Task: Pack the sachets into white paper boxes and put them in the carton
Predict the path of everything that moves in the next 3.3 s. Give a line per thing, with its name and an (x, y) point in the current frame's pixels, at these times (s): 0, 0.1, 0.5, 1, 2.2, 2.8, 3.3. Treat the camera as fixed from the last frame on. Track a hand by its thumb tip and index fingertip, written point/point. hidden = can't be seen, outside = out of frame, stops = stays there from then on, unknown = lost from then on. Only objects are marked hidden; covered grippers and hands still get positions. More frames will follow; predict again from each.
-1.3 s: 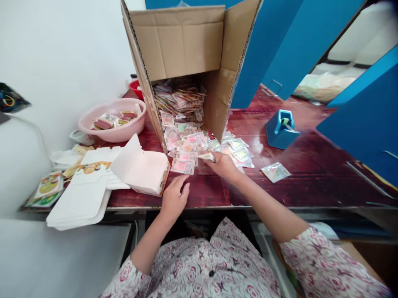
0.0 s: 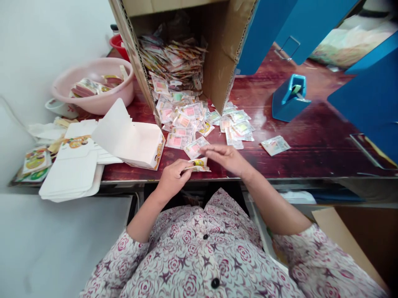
pink and white sachet: hidden hidden hidden hidden hidden (176, 118) (181, 133)
left hand: (191, 168)/(197, 166) (191, 169)/(194, 159) (191, 170)/(192, 170) (187, 169)/(188, 158) (189, 170)/(190, 157) (189, 171)/(191, 166) (190, 170)/(191, 165)
right hand: (204, 152)/(196, 150) (201, 146)/(194, 141) (196, 150)/(197, 149) (181, 143)/(181, 132) (184, 136)/(179, 130) (180, 125)/(181, 116) (182, 135)/(181, 128)

